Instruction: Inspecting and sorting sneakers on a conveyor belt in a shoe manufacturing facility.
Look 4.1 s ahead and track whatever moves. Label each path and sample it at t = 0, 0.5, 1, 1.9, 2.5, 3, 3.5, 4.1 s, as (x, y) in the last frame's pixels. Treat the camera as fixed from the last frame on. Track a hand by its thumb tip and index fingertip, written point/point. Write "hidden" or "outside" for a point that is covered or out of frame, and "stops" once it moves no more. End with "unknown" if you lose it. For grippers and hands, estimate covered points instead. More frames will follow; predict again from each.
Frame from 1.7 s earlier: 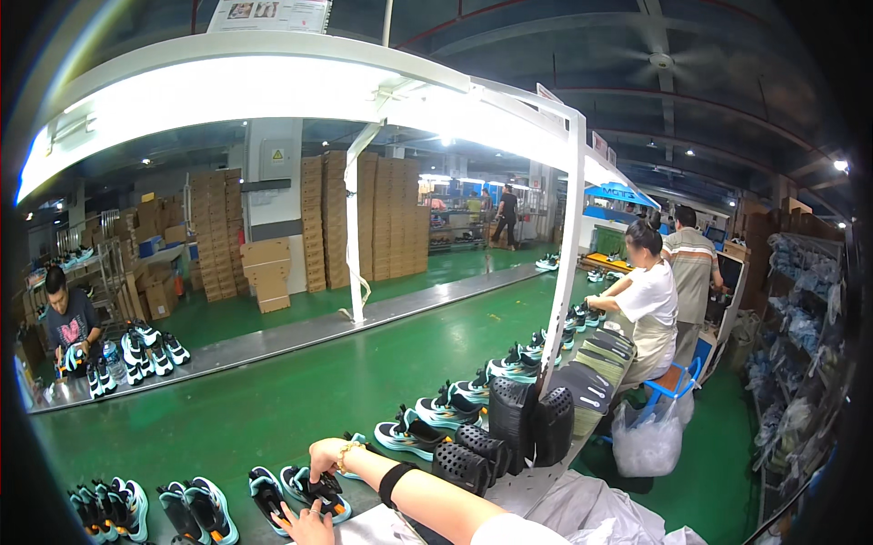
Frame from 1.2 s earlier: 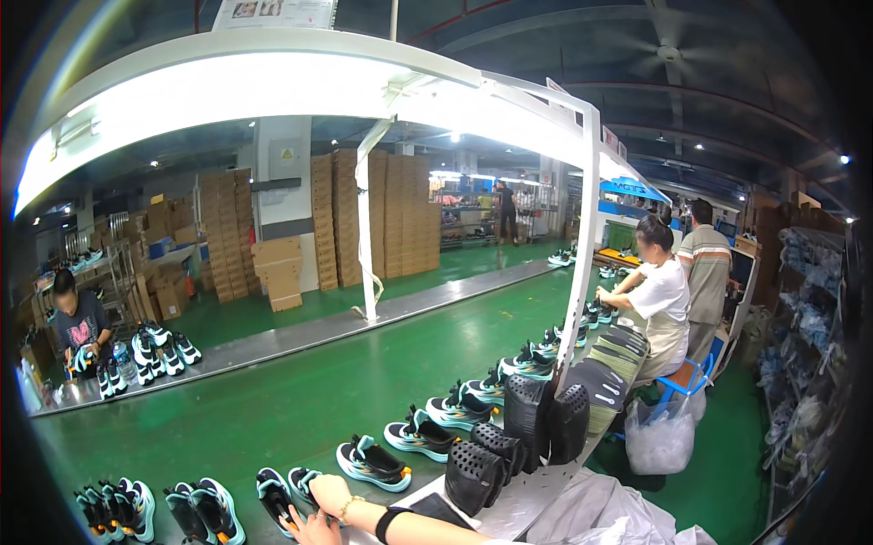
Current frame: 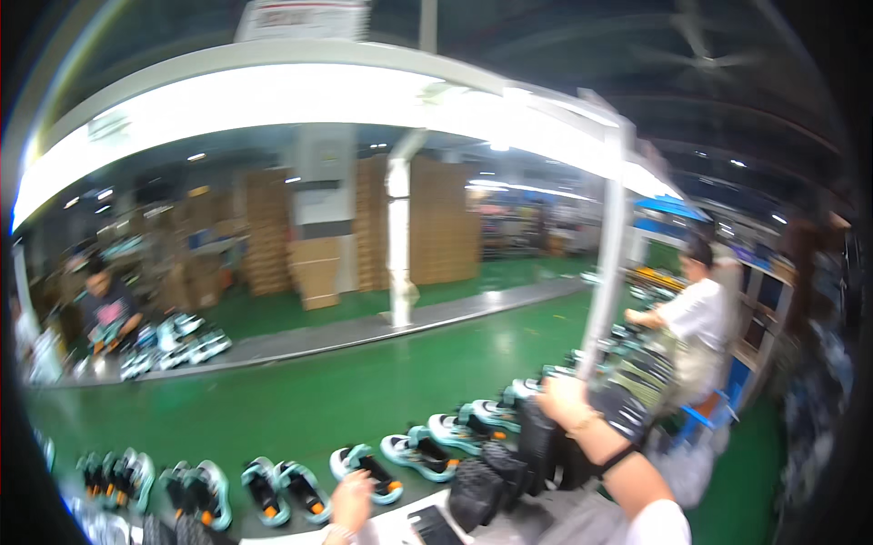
black and mint sneaker: (366, 473) (361, 466) (366, 468) (345, 481) (335, 482) (338, 478) (309, 485) (309, 485)
black and mint sneaker: (419, 455) (419, 455) (419, 455) (419, 455) (419, 455) (419, 455) (401, 464) (370, 481)
black perforated insole: hidden hidden hidden hidden hidden (599, 440) (595, 443) (614, 427)
left hand: (370, 485)/(367, 477) (387, 487)/(378, 480) (392, 496)/(387, 498) (361, 518)/(351, 503) (341, 511)/(335, 498) (335, 483)/(323, 465) (405, 480)/(398, 467) (386, 509)/(367, 492)

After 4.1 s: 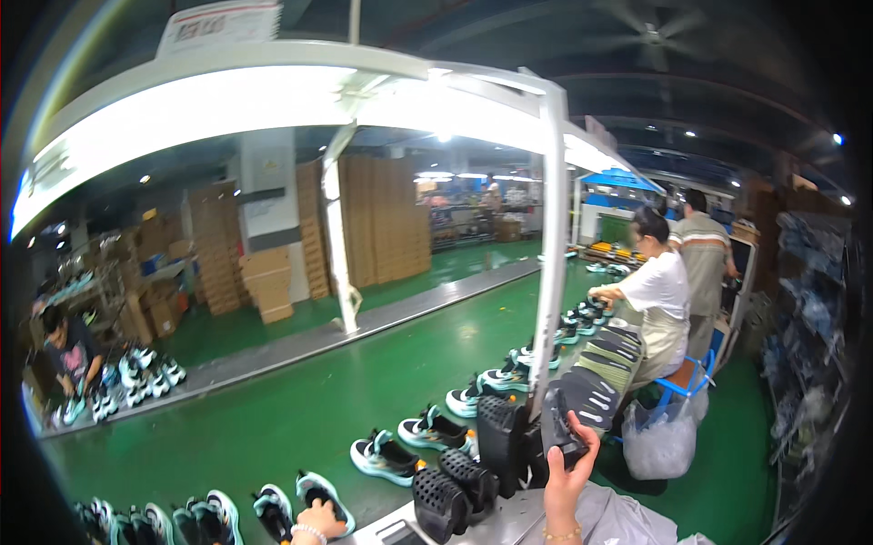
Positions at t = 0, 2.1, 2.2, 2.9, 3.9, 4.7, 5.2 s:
black and mint sneaker: (323, 501) (290, 504) (284, 506) (274, 495) (243, 504) stops
black and mint sneaker: (387, 459) (387, 459) (387, 459) (387, 459) (339, 483) (323, 492) (328, 491)
black perforated insole: (561, 426) (296, 506) (289, 508) hidden hidden hidden hidden
black perforated insole: hidden hidden hidden (502, 423) (510, 388) (353, 499) (331, 484)
left hand: (347, 526)/(327, 511) (308, 531)/(298, 520) (302, 531)/(293, 519) (320, 509)/(298, 477) (366, 503)/(345, 503) (355, 517)/(345, 504) (348, 530)/(343, 513)
right hand: (549, 448)/(575, 425) (293, 512)/(294, 503) (292, 518)/(291, 505) (504, 415)/(524, 405) (520, 409)/(538, 392) (355, 494)/(390, 485) (331, 492)/(341, 494)

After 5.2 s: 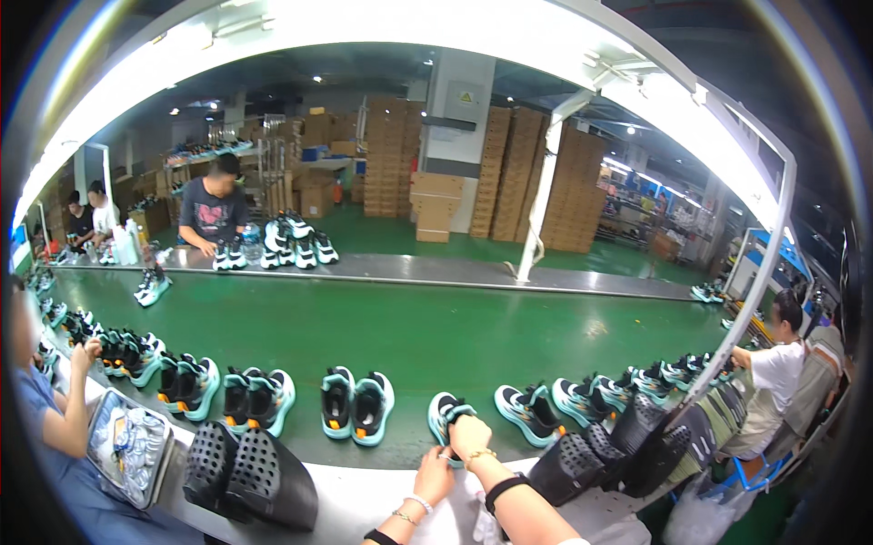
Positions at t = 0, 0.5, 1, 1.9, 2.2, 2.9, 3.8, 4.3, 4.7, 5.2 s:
black and mint sneaker: (449, 422) (443, 424) (414, 423) stops
black and mint sneaker: (528, 414) (528, 414) (522, 414) (460, 429) (479, 424) (462, 427) (443, 426) (443, 424) (468, 430) (468, 430)
black perforated insole: hidden hidden (671, 452) (627, 460) (561, 483) (497, 439) (444, 421) hidden hidden hidden
left hand: (446, 466)/(451, 448) (448, 453)/(436, 439) (515, 433)/(513, 414) (468, 455)/(450, 444) (513, 451)/(503, 452) (473, 463)/(467, 452) (446, 470)/(444, 447) (452, 446)/(443, 436) outside/(570, 530) outside
right hand: (451, 425)/(458, 430) (433, 429)/(446, 431) (648, 450)/(673, 439) (627, 478)/(645, 456) (559, 508)/(573, 474) (499, 450)/(521, 440) (443, 431)/(447, 428) (441, 424)/(445, 415) (457, 526)/(448, 522) (447, 538)/(441, 535)

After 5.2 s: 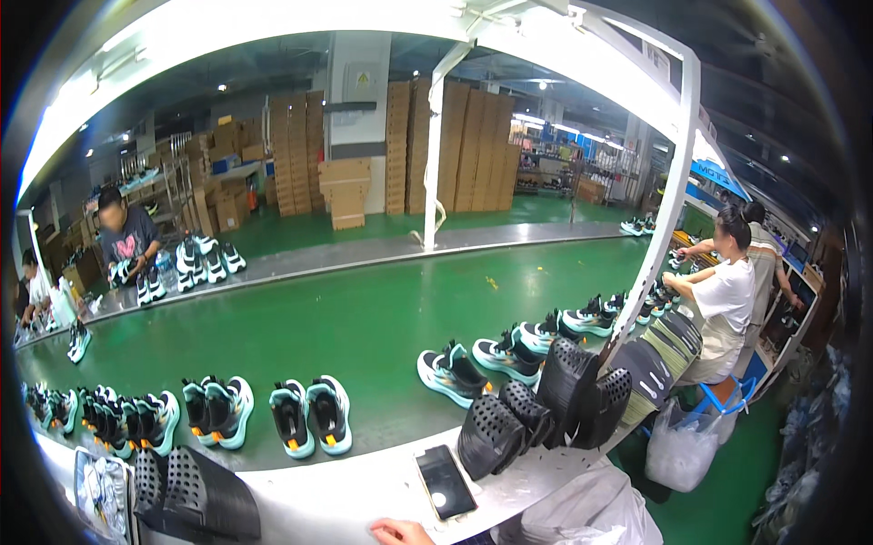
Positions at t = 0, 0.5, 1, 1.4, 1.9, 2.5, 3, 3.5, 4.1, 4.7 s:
black and mint sneaker: (329, 414) (329, 414) (320, 415) (300, 408) stops
right hand: (376, 530)/(373, 528) (379, 528)/(374, 528) (401, 528)/(396, 523) (397, 535)/(395, 531) (399, 530)/(397, 524) (403, 529)/(397, 523) (407, 531)/(403, 526) (406, 529)/(402, 522) (526, 476)/(523, 471) (529, 464)/(527, 460)

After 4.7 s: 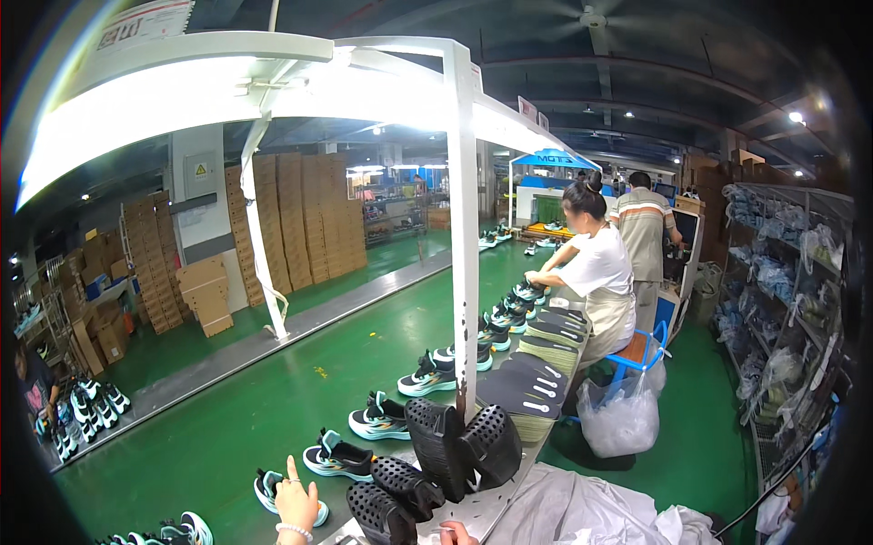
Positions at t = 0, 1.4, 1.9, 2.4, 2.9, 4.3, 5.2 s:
black and mint sneaker: (289, 497) (268, 525) (277, 522) (264, 529) (259, 532) (249, 534) (257, 529)
black perforated insole: hidden hidden hidden hidden (442, 430) (267, 531) hidden
left hand: (313, 491)/(284, 458) (292, 522)/(287, 517) (293, 519)/(290, 515) (292, 532)/(290, 529) (292, 531)/(292, 532) outside/(271, 535) outside
right hand: (446, 530)/(443, 525) (452, 530)/(449, 528) (451, 528)/(449, 527) (464, 522)/(460, 521) (453, 403)/(463, 402) (273, 524)/(295, 511) (265, 531)/(268, 530)

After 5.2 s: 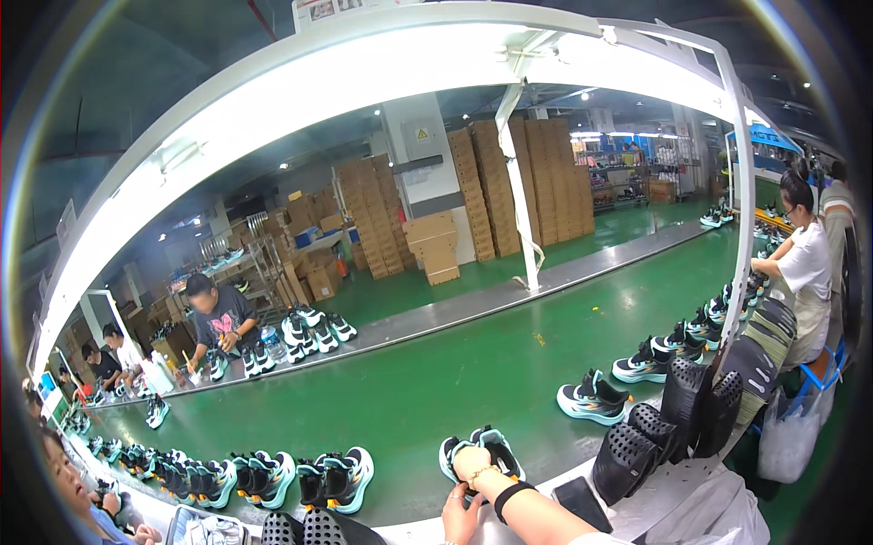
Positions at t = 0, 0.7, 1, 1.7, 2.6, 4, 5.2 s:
black and mint sneaker: (461, 465) (445, 492) stops
black and mint sneaker: (499, 455) (499, 455) (499, 455) (499, 455) (458, 470) (453, 468) (437, 467)
black perforated insole: hidden (721, 397) (718, 396) (716, 384) (595, 494) (468, 472) hidden
right hand: (458, 469)/(461, 467) (742, 368)/(740, 363) (718, 379)/(724, 368) (707, 379)/(724, 361) (613, 509)/(614, 478) (474, 477)/(487, 457) (437, 493)/(430, 484)

